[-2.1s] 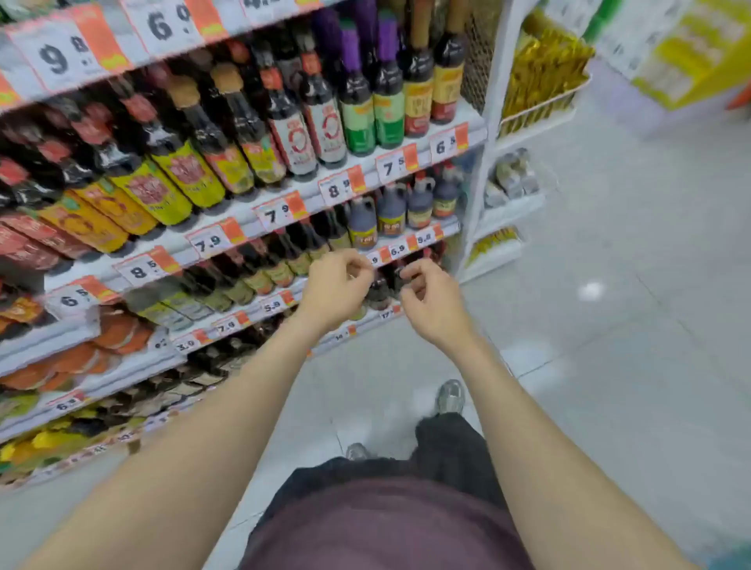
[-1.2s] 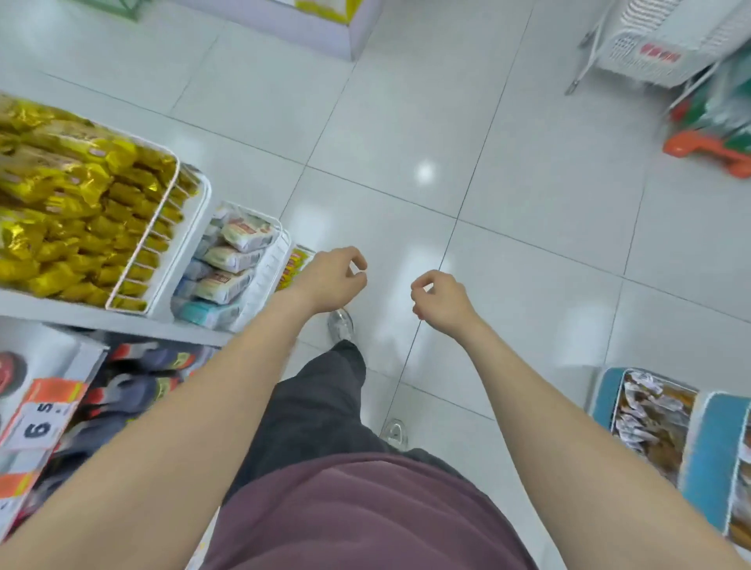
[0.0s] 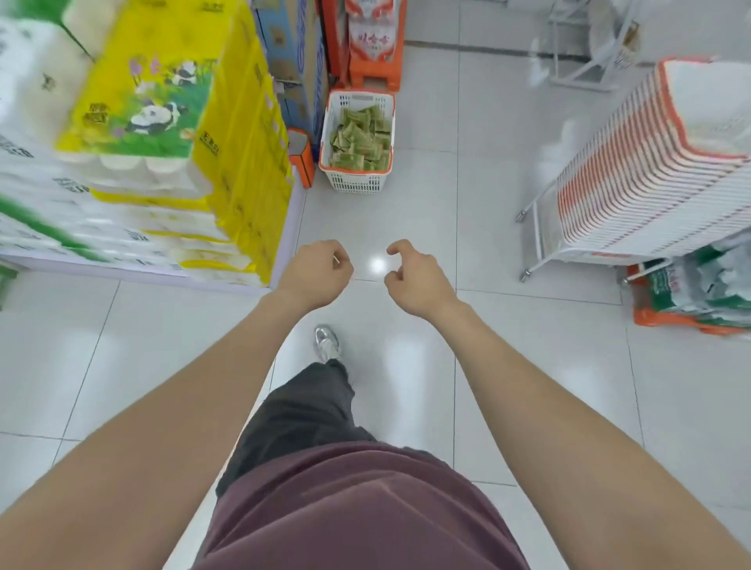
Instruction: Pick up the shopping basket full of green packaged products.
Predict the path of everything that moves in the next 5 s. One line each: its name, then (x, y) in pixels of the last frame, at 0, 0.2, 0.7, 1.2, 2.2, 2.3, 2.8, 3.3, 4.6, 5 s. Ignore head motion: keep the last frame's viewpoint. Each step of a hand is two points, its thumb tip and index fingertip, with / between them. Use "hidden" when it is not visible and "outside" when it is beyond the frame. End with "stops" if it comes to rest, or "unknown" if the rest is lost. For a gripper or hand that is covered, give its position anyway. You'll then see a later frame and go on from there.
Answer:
white shopping basket with orange handles: (358, 141) (358, 141) (358, 141) (358, 141) (365, 133) (370, 127) (412, 76) (466, 138) outside outside
left hand: (343, 264)/(347, 266) (342, 164)/(343, 169) (351, 39)/(351, 47) (346, 66)/(345, 70) (352, 118)/(343, 100) (357, 108)/(346, 86) (397, 31)/outside (489, 63)/(518, 18) outside outside
right hand: (397, 275)/(392, 253) (384, 173)/(382, 157) (390, 58)/(388, 58) (376, 73)/(375, 75) (375, 127)/(387, 113) (380, 120)/(394, 105) (436, 81)/(463, 62) (518, 162)/(542, 167) outside outside

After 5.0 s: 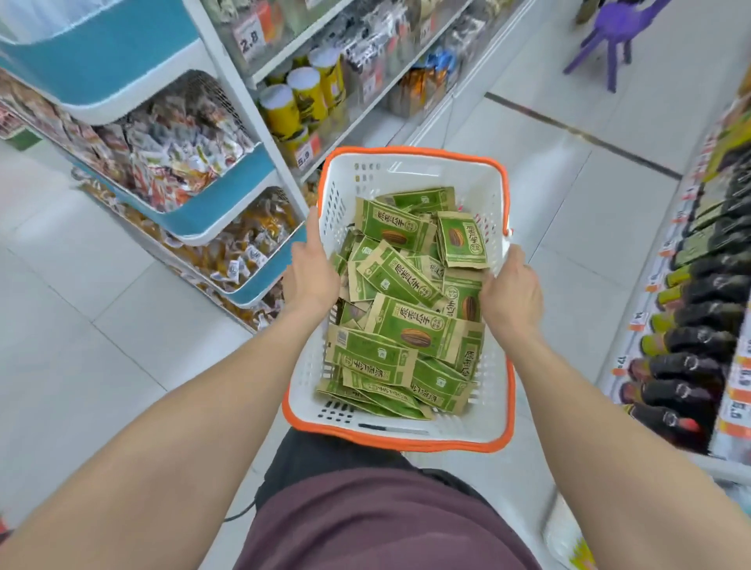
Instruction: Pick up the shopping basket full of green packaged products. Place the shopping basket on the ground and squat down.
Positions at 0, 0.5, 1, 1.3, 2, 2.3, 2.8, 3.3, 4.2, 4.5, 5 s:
white shopping basket with orange handles: (405, 300) (441, 162) (464, 135) (454, 147) (441, 187) (435, 195) stops
small white stool with red seat: (470, 236) (470, 236) (470, 236) (470, 236) (470, 236) (470, 236) (470, 236) (470, 236) (481, 246) (498, 242) (476, 242)
left hand: (319, 265)/(311, 207) (382, 115)/(388, 60) (423, 96)/(434, 55) (422, 118)/(432, 85) (425, 172)/(426, 145) (428, 181)/(430, 176) (444, 116)/(445, 119) (437, 166)/(437, 170) (456, 231)/(449, 225) (461, 224)/(451, 224) (428, 203)/(433, 202)
right hand: (501, 276)/(513, 258) (513, 137)/(525, 129) (513, 129)/(521, 119) (492, 148)/(501, 146) (461, 193)/(475, 198) (465, 183)/(464, 189) (484, 122)/(475, 125) (468, 169)/(465, 177) (482, 218)/(480, 224) (484, 226)/(472, 239) (448, 212)/(446, 219)

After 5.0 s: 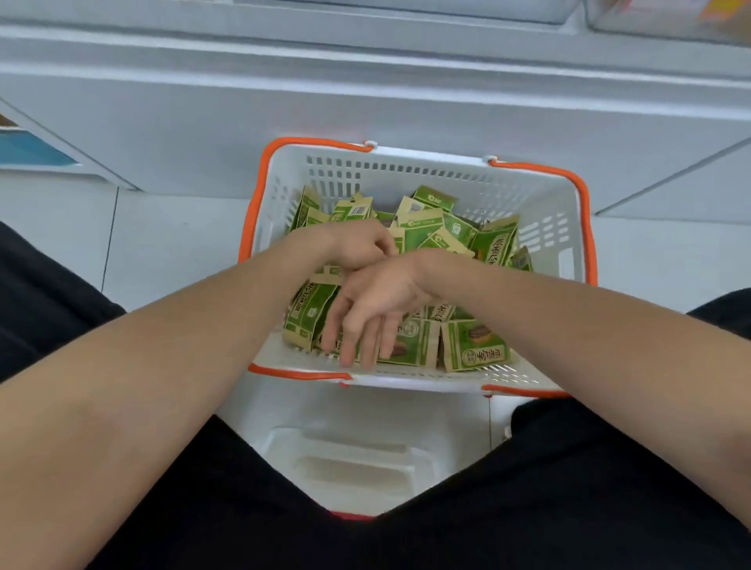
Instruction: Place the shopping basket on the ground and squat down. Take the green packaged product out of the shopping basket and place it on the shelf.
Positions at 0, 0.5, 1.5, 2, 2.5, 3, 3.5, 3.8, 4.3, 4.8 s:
green sunflower seed packet: hidden hidden hidden hidden (315, 199) (289, 70) outside outside outside outside
left hand: (381, 264)/(392, 276) (370, 246)/(378, 239) (323, 274)/(313, 244) (291, 250)/(307, 232) (294, 218)/(303, 200) (247, 25)/(270, 57) outside outside outside outside
right hand: (349, 344)/(331, 350) (420, 244)/(420, 235) (436, 260)/(427, 225) (378, 218)/(373, 228) (333, 204)/(315, 160) (327, 6)/outside outside outside outside outside

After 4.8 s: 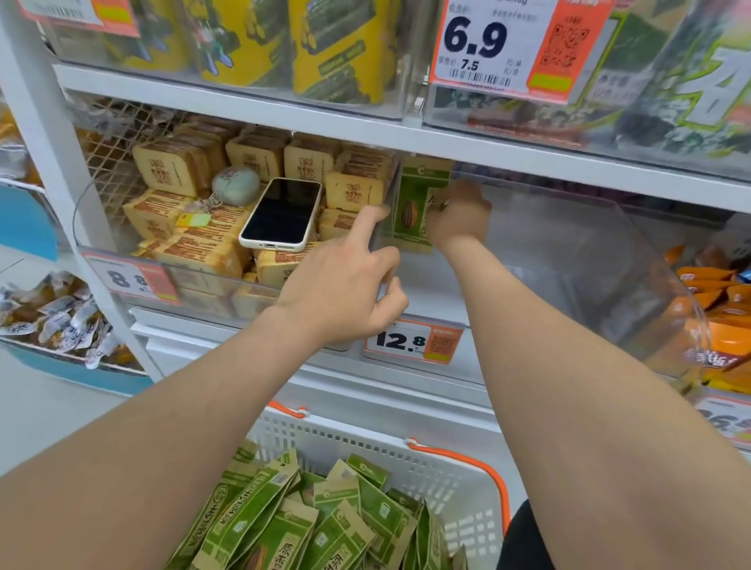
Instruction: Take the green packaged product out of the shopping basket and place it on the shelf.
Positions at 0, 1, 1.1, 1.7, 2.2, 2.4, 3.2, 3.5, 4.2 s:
green sunflower seed packet: hidden hidden hidden hidden (373, 561) (381, 569) (410, 552) (399, 455) (400, 259)
left hand: (394, 281)/(376, 284) (392, 281)/(383, 266) (393, 282)/(385, 259) (337, 545)/(322, 547) outside/(365, 560) (323, 559)/(370, 549) (382, 480)/(376, 464) (343, 335)/(328, 345) (366, 192)/(355, 205)
right hand: (440, 205)/(445, 195) (433, 253)/(431, 241) (442, 250)/(435, 241) (418, 505)/(411, 509) (410, 508)/(401, 513) (397, 512)/(384, 505) (411, 501)/(401, 457) (406, 417)/(402, 386) (389, 308)/(391, 265)

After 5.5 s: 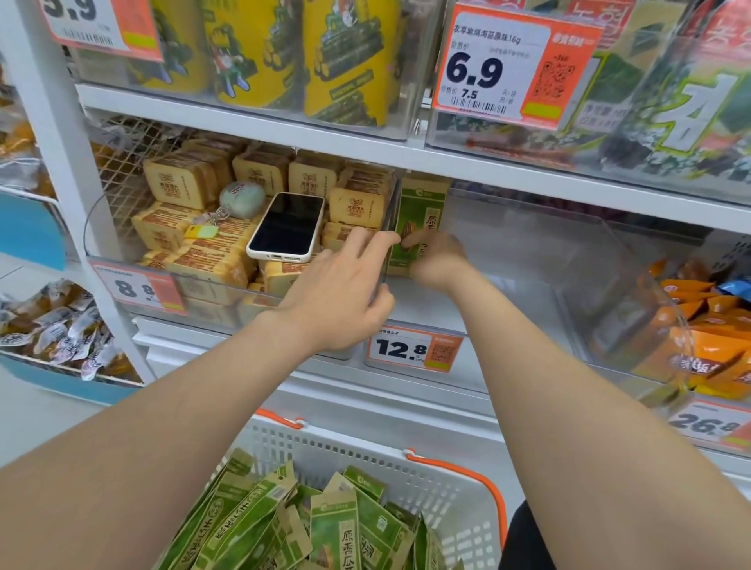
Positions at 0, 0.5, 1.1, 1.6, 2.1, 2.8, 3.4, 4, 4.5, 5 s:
green sunflower seed packet: (419, 223) (419, 220) (423, 240) (419, 224) stops
green sunflower seed packet: hidden hidden hidden hidden hidden hidden hidden outside (391, 513) (405, 432)
left hand: (386, 285)/(395, 238) (385, 282)/(394, 239) (388, 305)/(382, 288) (392, 307)/(381, 301) (392, 308)/(380, 294) (382, 398)/(383, 378) outside (383, 564)/(386, 557) (365, 481)/(390, 475) (385, 384)/(380, 417)
right hand: (415, 267)/(408, 244) (409, 275)/(405, 242) (425, 269)/(422, 229) (421, 289)/(398, 239) (416, 294)/(397, 247) (437, 304)/(433, 308) outside outside outside/(420, 499) (435, 438)/(417, 362)

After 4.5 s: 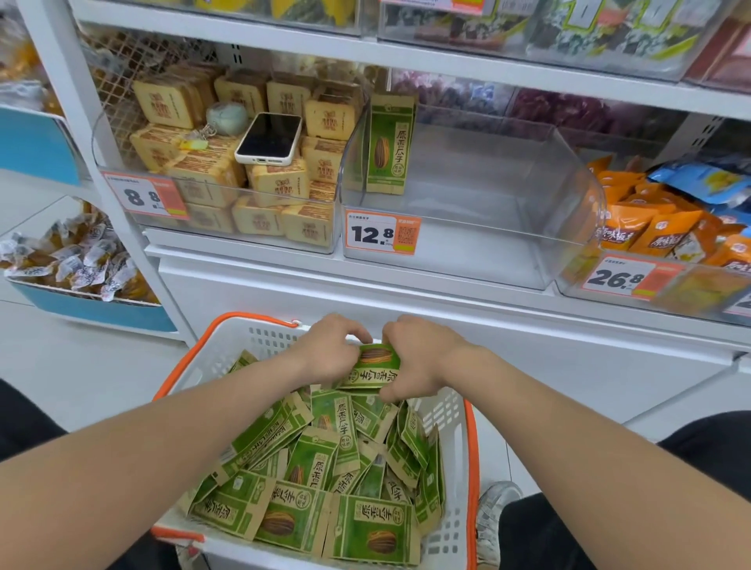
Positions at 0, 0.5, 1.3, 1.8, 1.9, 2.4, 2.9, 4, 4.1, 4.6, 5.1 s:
green sunflower seed packet: (371, 365) (373, 286) (412, 154) (401, 147) (395, 143) (388, 147) stops
left hand: (349, 346)/(370, 344) (356, 251)/(354, 279) (371, 149)/(370, 149) (368, 173)/(363, 187) (366, 180)/(364, 193) (365, 179)/(363, 193) (366, 178)/(363, 192) (380, 190)/(365, 202) stops
right hand: (379, 398)/(393, 354) (396, 287)/(379, 228) (424, 124)/(432, 142) (410, 134)/(426, 132) (405, 140)/(415, 131) (399, 152)/(424, 140) (376, 193)/(377, 165) (397, 187)/(387, 166) (399, 195)/(388, 180) (396, 188)/(381, 151) (385, 196)/(377, 176)

